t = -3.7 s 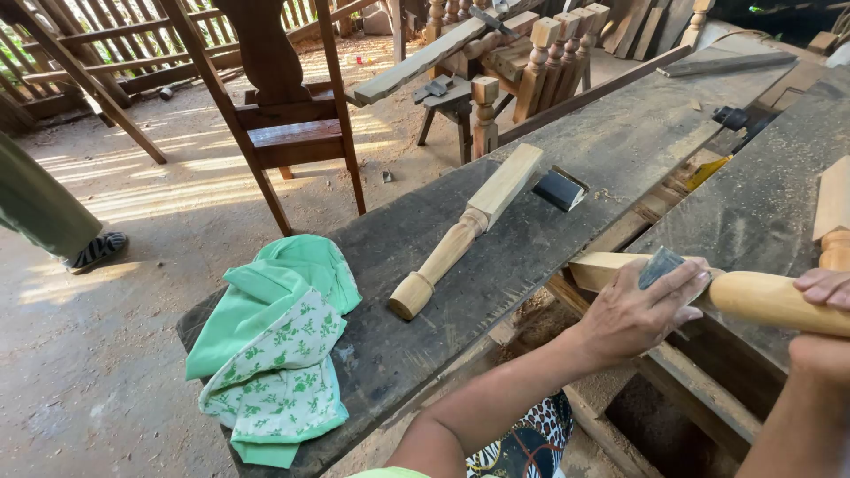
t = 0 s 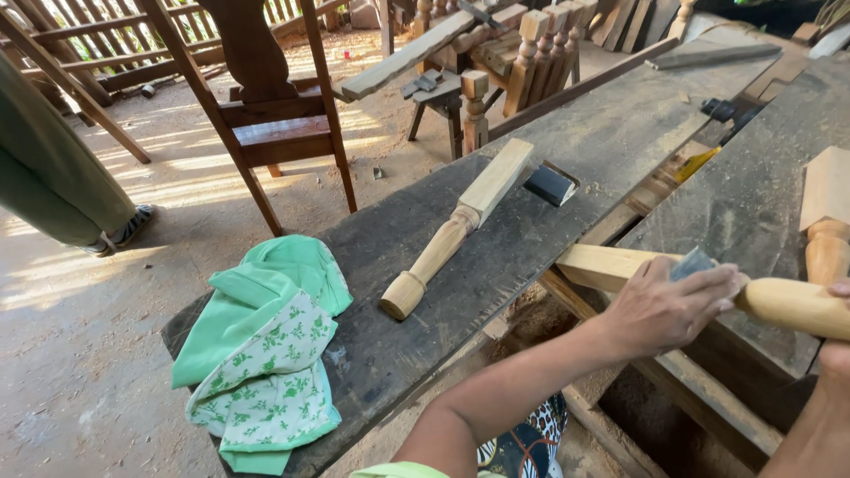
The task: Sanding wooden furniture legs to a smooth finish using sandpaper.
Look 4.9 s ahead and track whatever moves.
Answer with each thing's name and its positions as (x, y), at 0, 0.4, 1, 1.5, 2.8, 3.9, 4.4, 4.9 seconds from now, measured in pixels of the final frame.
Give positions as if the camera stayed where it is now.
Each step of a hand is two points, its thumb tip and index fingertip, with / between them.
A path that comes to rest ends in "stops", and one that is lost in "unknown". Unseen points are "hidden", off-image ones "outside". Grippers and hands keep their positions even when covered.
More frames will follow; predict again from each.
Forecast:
turned light wooden furniture leg: (768, 300) (765, 301) (797, 321) (782, 296) (761, 249) stops
folded blue-grey sandpaper: (692, 266) (684, 273) (708, 282) (690, 267) (669, 243) (653, 259) (642, 258) (656, 237)
left hand: (727, 311)/(735, 283) (716, 315)/(731, 287) (741, 329)/(756, 292) (721, 304)/(738, 272) (699, 277)/(704, 237) (680, 283)/(692, 250) (667, 286)/(676, 251) (689, 260)/(696, 231)
right hand: (847, 324)/(842, 311) outside outside outside outside outside outside (844, 189)/(843, 188)

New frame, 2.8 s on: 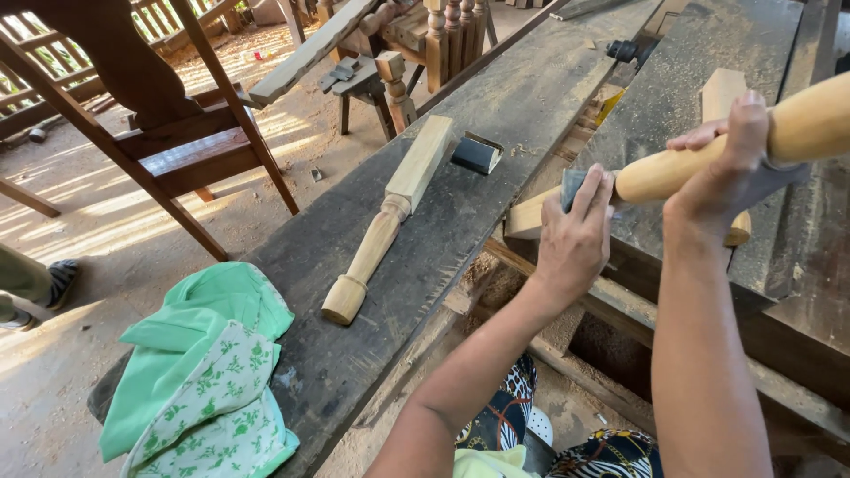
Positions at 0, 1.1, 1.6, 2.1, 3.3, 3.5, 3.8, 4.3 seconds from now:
turned light wooden furniture leg: (651, 178) (644, 173) (645, 175) (646, 177) (646, 185) (647, 189) (656, 197) (666, 196)
folded blue-grey sandpaper: (574, 189) (561, 207) (551, 208) (560, 185) (571, 183) (572, 192) (589, 179) (594, 186)
left hand: (605, 215)/(603, 176) (589, 225)/(593, 191) (578, 230)/(580, 195) (592, 201)/(594, 172) (601, 214)/(610, 178) (596, 225)/(609, 188) (618, 211)/(634, 180) (621, 211)/(634, 181)
right hand: (743, 99)/(751, 105) (713, 94)/(722, 95) (715, 93)/(717, 97) (703, 108)/(704, 106) (740, 129)/(722, 158) (750, 143)/(727, 163) (746, 169)/(722, 189) (727, 170)/(708, 179)

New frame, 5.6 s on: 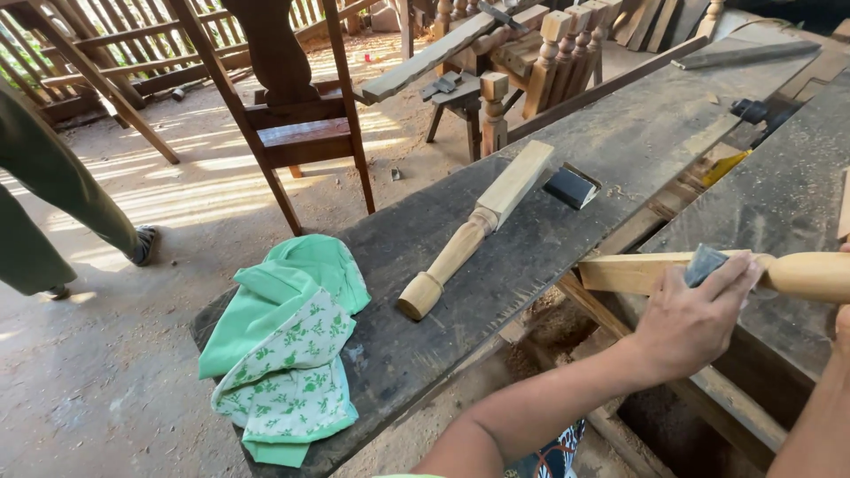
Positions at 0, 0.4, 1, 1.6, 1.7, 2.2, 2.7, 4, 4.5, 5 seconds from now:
turned light wooden furniture leg: hidden hidden (805, 280) (810, 279) (809, 277) (816, 272) (826, 272) outside outside outside
folded blue-grey sandpaper: (704, 264) (705, 258) (714, 264) (713, 266) (719, 255) (718, 274) (723, 280) (744, 270) (755, 254) (754, 262)
left hand: (734, 303)/(750, 268) (730, 295)/(754, 258) (740, 300)/(765, 267) (732, 304)/(761, 269) (744, 293)/(770, 258) (747, 308)/(765, 271) (756, 312)/(771, 275) (776, 300)/(799, 264) (775, 290)/(804, 263) (778, 297)/(802, 263)

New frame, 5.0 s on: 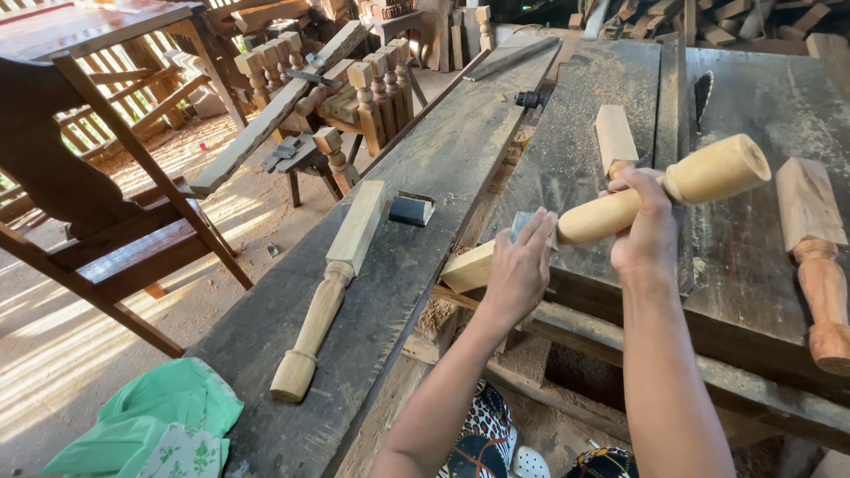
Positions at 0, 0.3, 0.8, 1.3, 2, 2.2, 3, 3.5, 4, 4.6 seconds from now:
turned light wooden furniture leg: (587, 222) (591, 229) (553, 223) (551, 218) (552, 213) (543, 205) (528, 200) (536, 205) (542, 207) (546, 209)
folded blue-grey sandpaper: (523, 226) (523, 243) (492, 233) (491, 238) (498, 212) (490, 227) (477, 224) (483, 219) (484, 221) (489, 230)
left hand: (547, 246)/(550, 215) (551, 266)/(550, 230) (516, 252)/(520, 217) (515, 258)/(516, 223) (519, 232)/(525, 202) (516, 242)/(512, 210) (501, 241)/(499, 206) (511, 235)/(508, 204) (510, 240)/(511, 209) (513, 245)/(514, 212)
right hand: (633, 173)/(642, 177) (649, 176)/(652, 186) (581, 175)/(596, 178) (583, 168)/(592, 176) (588, 158)/(604, 163) (577, 148)/(590, 155) (560, 141)/(574, 143) (564, 148)/(580, 149) (575, 152)/(592, 156) (577, 156)/(588, 160)

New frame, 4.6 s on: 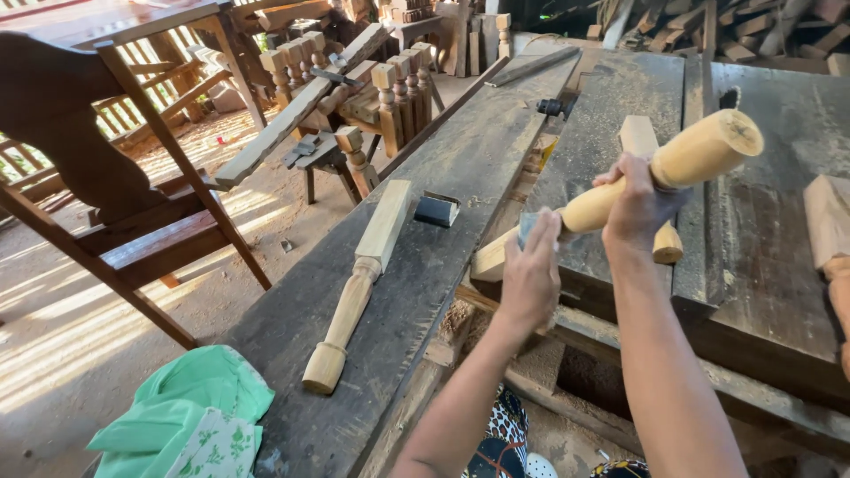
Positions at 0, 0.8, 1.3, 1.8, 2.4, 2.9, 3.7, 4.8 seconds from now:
turned light wooden furniture leg: (591, 210) (542, 196) (530, 190) (532, 192) (529, 193) (528, 196) (535, 192) (542, 197)
folded blue-grey sandpaper: (529, 228) (492, 232) (486, 214) (485, 223) (482, 211) (485, 212) (486, 224) (491, 212)
left hand: (552, 244)/(555, 211) (517, 247)/(514, 213) (515, 238)/(504, 197) (513, 233)/(509, 202) (504, 229)/(507, 197) (508, 224)/(507, 195) (513, 238)/(510, 205) (517, 226)/(515, 196)
right hand: (628, 158)/(638, 162) (557, 139)/(557, 150) (549, 133)/(554, 138) (546, 136)/(550, 142) (541, 137)/(544, 144) (545, 138)/(545, 145) (550, 136)/(550, 144) (556, 144)/(554, 155)

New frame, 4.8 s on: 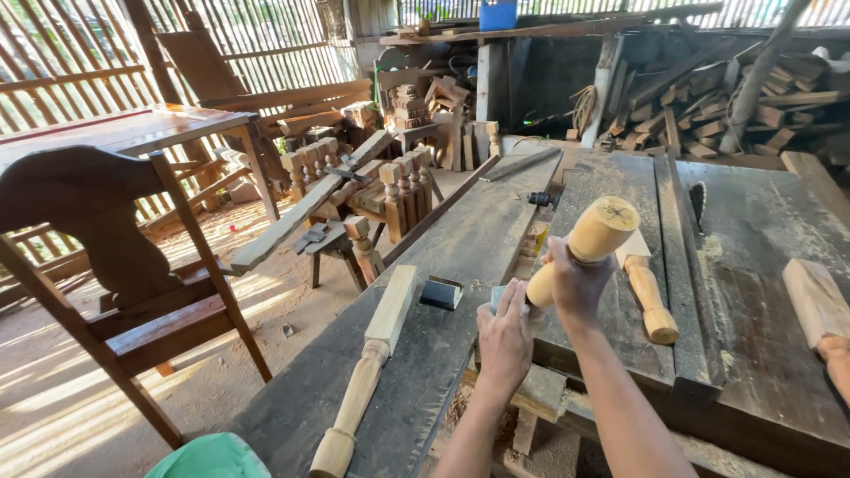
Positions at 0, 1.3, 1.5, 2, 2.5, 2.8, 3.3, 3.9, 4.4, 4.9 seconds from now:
turned light wooden furniture leg: (546, 284) (559, 300) (563, 302) (563, 304) (558, 290) (548, 281) (545, 280) stops
folded blue-grey sandpaper: (499, 297) (507, 313) (510, 315) (512, 322) (511, 306) (502, 310) (499, 308) (494, 292) stops
left hand: (525, 310)/(521, 283) (531, 333)/(529, 298) (536, 335)/(534, 300) (537, 338)/(535, 305) (536, 323)/(532, 291) (528, 325)/(522, 293) (526, 322)/(521, 291) (518, 308)/(515, 278) stops
right hand: (554, 239)/(553, 248) (577, 259)/(589, 264) (582, 260)/(598, 258) (585, 258)/(598, 258) (581, 240)/(595, 239) (570, 233)/(590, 225) (565, 232)/(576, 232) (555, 240)/(564, 233) (555, 240)/(562, 236) (559, 244)/(576, 235)

